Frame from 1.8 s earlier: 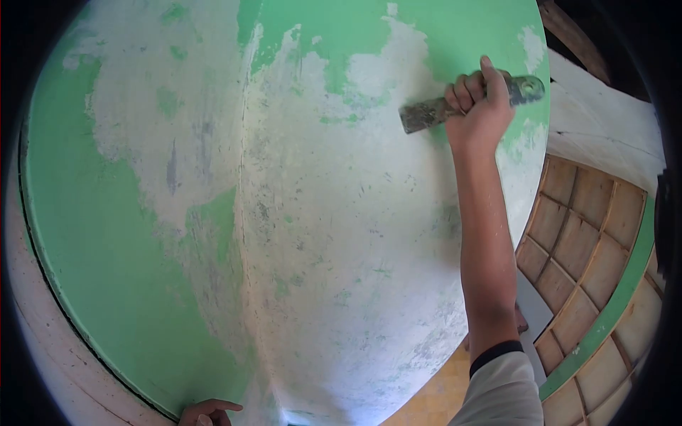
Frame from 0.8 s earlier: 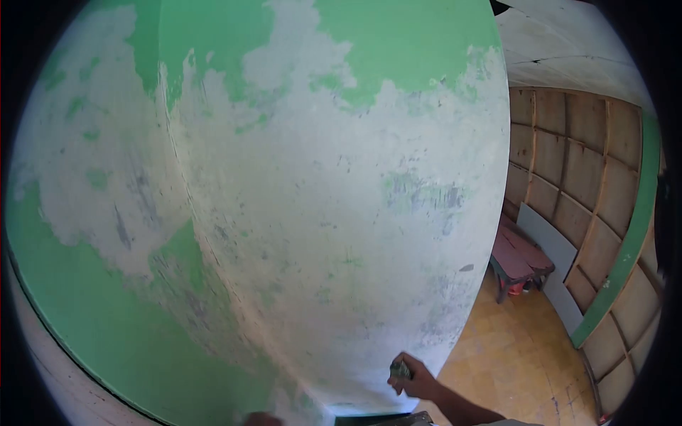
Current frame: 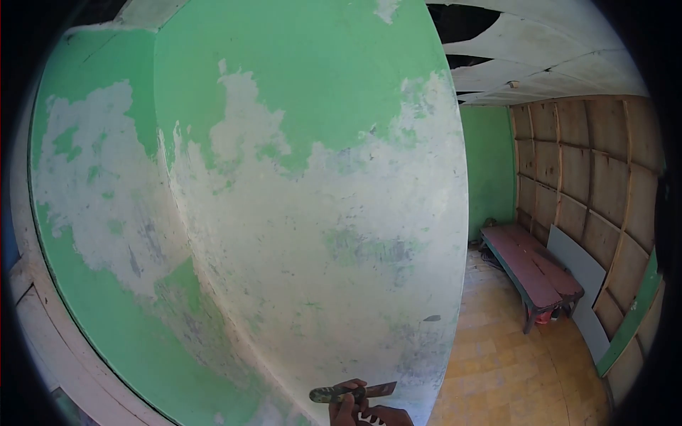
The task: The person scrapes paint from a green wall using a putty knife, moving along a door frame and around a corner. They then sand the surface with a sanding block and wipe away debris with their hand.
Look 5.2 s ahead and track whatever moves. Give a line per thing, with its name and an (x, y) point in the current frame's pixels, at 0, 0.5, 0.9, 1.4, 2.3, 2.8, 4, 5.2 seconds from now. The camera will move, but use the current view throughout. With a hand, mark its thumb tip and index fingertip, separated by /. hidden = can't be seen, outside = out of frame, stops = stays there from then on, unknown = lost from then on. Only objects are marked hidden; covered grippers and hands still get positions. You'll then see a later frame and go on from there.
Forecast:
putty knife with green handle: (354, 393) (390, 379) (348, 316) outside outside outside outside outside
piece of sandpaper: hidden hidden (453, 371) (463, 366) (492, 365) (492, 369) (492, 375) (479, 399)
left hand: (351, 390)/(356, 384) (392, 386)/(393, 369) (364, 336)/(348, 298) unknown
right hand: (362, 423)/(366, 413) (400, 392)/(405, 381) (445, 371)/(449, 365) (466, 369)/(465, 365) (493, 368)/(493, 368) (493, 371)/(494, 371) (494, 378)/(495, 377) (481, 402)/(482, 400)

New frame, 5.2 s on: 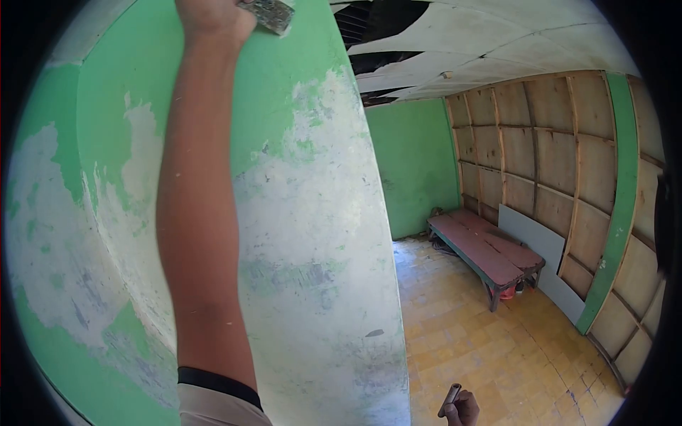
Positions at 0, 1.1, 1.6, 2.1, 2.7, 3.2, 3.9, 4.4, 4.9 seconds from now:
putty knife with green handle: (232, 4) outside outside outside outside outside outside outside outside
piece of sandpaper: (450, 400) (469, 394) (463, 397) (464, 397) (462, 399) (461, 396) (461, 398) (464, 403) (464, 405)
right hand: (452, 404)/(453, 402) (470, 399)/(471, 397) (464, 401)/(466, 398) (465, 402)/(466, 401) (464, 403)/(465, 401) (463, 400)/(464, 399) (463, 402)/(464, 401) (465, 409)/(466, 407) (465, 409)/(465, 407)

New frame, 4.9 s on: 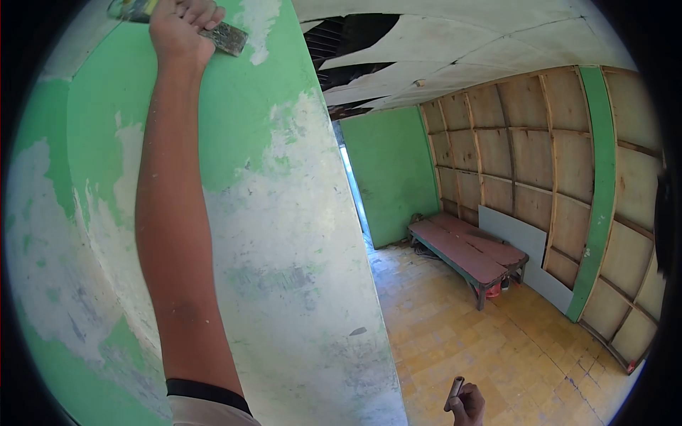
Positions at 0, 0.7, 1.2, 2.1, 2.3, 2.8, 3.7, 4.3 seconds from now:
putty knife with green handle: (181, 19) (161, 11) (181, 19) (208, 278) (302, 400) outside outside outside
piece of sandpaper: (454, 394) (453, 391) (449, 392) (426, 402) (401, 406) outside outside outside
left hand: outside/(165, 13) outside/(152, 6) outside/(168, 20) (236, 303)/(232, 300) (333, 417)/(316, 410) outside outside outside
right hand: (456, 398)/(455, 397) (454, 396)/(454, 394) (452, 395)/(452, 395) (425, 409)/(429, 404) (403, 413)/(407, 409) outside outside outside

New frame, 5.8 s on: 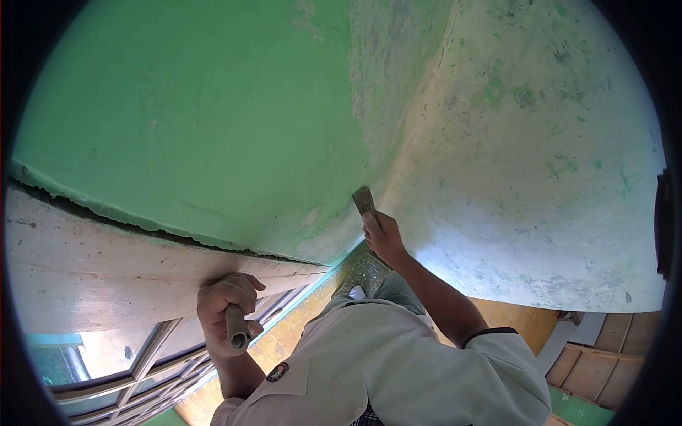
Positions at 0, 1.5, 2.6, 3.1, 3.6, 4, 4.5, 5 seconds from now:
putty knife with green handle: (372, 222) (380, 221) (378, 250) (375, 236) (376, 239) (368, 222) (382, 248) (384, 256)
piece of sandpaper: (237, 327) (318, 333) (334, 309) (332, 326) (333, 326) (326, 335) (317, 336) (316, 332)
left hand: (263, 332)/(246, 310) (334, 336)/(342, 335) (344, 318)/(339, 315) (340, 328)/(330, 322) (347, 331)/(331, 324) (339, 340)/(323, 334) (330, 341)/(315, 334) (329, 339)/(317, 333)
right hand: (367, 219)/(371, 234) (374, 224)/(380, 234) (369, 240)/(377, 253) (365, 229)/(372, 245) (366, 229)/(375, 246) (361, 213)/(368, 232) (373, 234)/(380, 250) (371, 240)/(381, 255)

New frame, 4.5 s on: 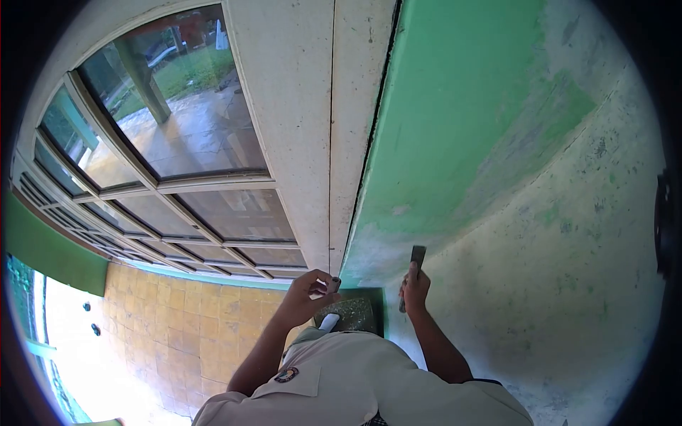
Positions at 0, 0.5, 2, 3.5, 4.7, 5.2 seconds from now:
putty knife with green handle: (411, 278) (405, 288) (361, 276) (383, 290) (425, 309) (440, 323)
piece of sandpaper: (332, 286) (335, 283) (333, 286) (376, 304) (493, 35) (521, 23)
left hand: (338, 298)/(332, 285) (339, 296)/(334, 285) (328, 290)/(325, 272) (375, 354)/(397, 341) (493, 131)/(542, 55) (530, 119)/(566, 56)
right hand: (414, 263)/(408, 280) (405, 269)/(402, 286) (346, 287)/(348, 277) (377, 280)/(372, 280) (422, 292)/(426, 297) (439, 312)/(442, 316)

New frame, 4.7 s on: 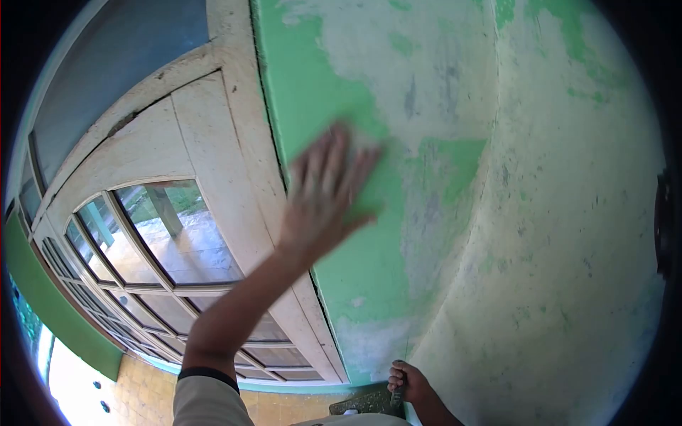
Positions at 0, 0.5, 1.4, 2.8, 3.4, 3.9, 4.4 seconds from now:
putty knife with green handle: (402, 379) (426, 390) (440, 404) (371, 367) (361, 359) (370, 344) (372, 346)
piece of sandpaper: (339, 158) (352, 137) (412, 262) (346, 371) (311, 350) (265, 324) (269, 316)
left hand: (372, 223)/(373, 151) (403, 199)/(392, 136) (427, 294)/(434, 258) (334, 357)/(333, 369) (319, 347)/(313, 342) (281, 323)/(277, 325) (282, 309)/(280, 320)
right hand: (396, 365)/(401, 369) (423, 380)/(427, 384) (438, 396)/(433, 400) (362, 366)/(357, 366) (352, 359)/(354, 362) (367, 338)/(366, 350) (371, 336)/(369, 348)

